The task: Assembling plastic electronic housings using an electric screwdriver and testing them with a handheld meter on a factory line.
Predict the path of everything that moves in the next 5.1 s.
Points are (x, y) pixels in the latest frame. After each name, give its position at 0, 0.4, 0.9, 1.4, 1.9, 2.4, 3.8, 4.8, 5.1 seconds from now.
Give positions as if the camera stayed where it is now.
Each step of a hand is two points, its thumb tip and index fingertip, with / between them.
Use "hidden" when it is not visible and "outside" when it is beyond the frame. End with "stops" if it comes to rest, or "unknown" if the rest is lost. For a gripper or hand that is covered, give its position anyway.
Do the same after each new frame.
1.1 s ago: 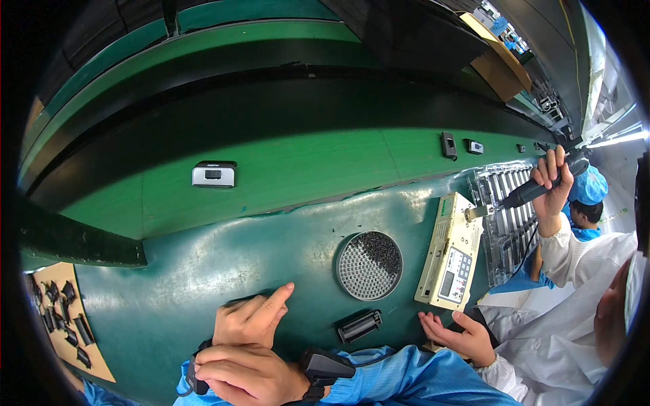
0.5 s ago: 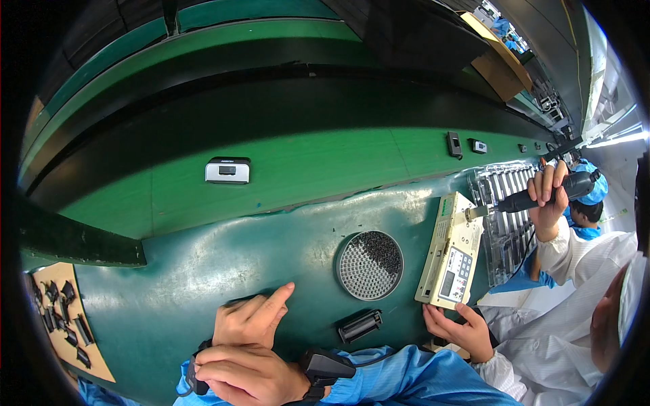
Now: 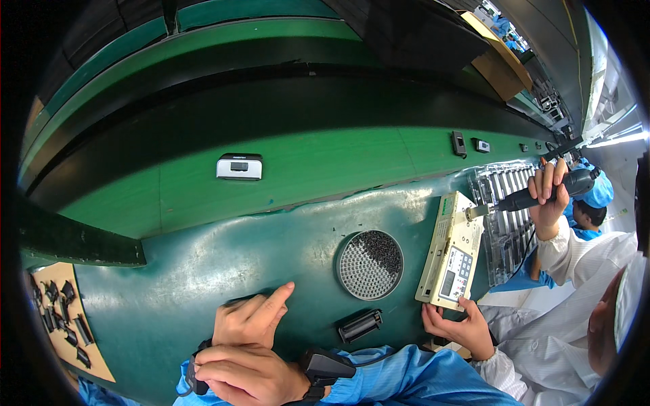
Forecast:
left hand: (280, 309)/(288, 284) (281, 308)/(288, 284) (280, 308)/(287, 284) (281, 308)/(288, 283) (279, 308)/(286, 284) (281, 307)/(288, 283) (290, 308)/(298, 284) (302, 315)/(313, 291) (288, 316)/(300, 293)
right hand: (281, 359)/(261, 357) (277, 364)/(258, 361) (280, 362)/(262, 358) (280, 359)/(264, 354) (280, 360)/(265, 355) (279, 358)/(266, 353) (270, 373)/(261, 364) (298, 369)/(298, 364) (480, 221)/(481, 217)

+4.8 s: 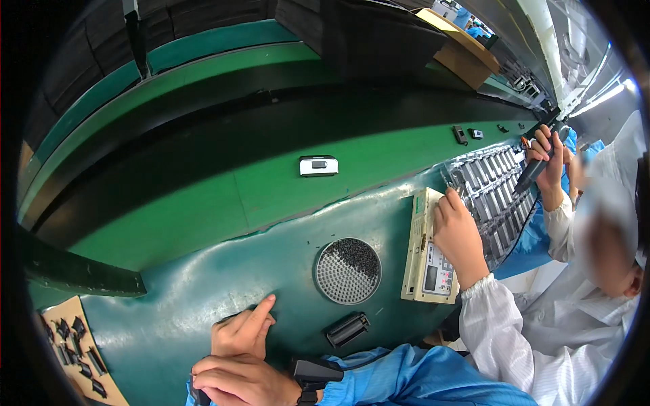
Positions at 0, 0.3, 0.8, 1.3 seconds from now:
right hand: (283, 371)/(283, 366) (446, 219)/(447, 215) (252, 363)/(240, 357) (444, 247)/(439, 228)

